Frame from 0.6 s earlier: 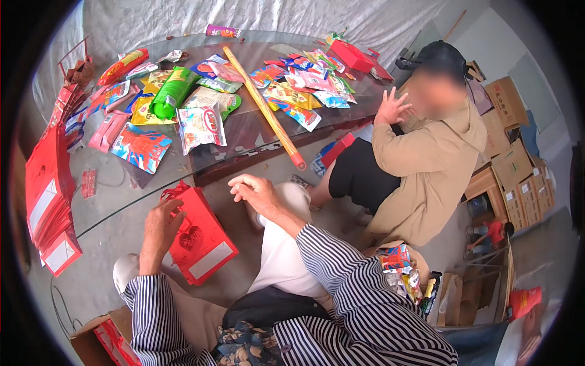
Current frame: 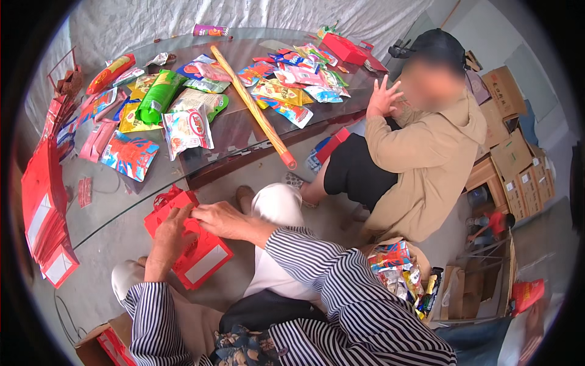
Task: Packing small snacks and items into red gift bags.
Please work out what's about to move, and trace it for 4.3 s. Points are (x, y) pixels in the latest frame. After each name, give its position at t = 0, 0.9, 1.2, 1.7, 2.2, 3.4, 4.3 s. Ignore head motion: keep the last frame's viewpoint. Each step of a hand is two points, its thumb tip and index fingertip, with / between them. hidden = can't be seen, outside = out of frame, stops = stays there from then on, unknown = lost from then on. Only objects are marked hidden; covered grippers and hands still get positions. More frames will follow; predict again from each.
left hand: (195, 233)/(191, 205) (203, 250)/(199, 236) (202, 252)/(198, 236) stops
right hand: (205, 223)/(201, 218) (208, 246)/(207, 245) (207, 248)/(206, 247) (208, 249)/(205, 248) stops

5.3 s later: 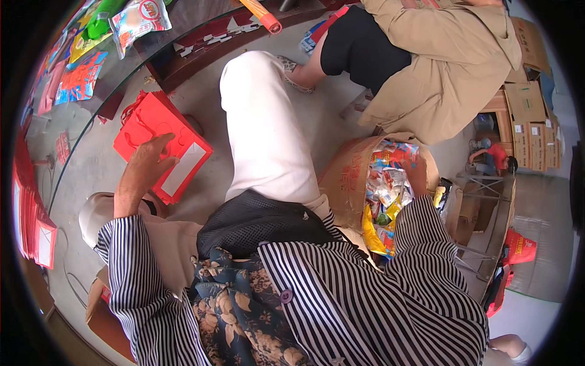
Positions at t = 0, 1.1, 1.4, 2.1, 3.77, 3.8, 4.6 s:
bunch of colorful snack packets: (393, 159) (399, 157) (397, 156) (410, 157) (424, 102) (415, 88) (76, 66)
left hand: (173, 161)/(171, 135) (168, 164)/(166, 138) (169, 166)/(166, 144) (171, 163)/(169, 139) (179, 165)/(175, 143) (180, 162)/(176, 141) (168, 138)/(163, 115)
right hand: (400, 161)/(413, 154) (399, 151)/(402, 153) (403, 157)/(404, 158) (421, 155)/(418, 153) (427, 101)/(425, 93) (424, 87)/(419, 79) (69, 43)/(79, 27)

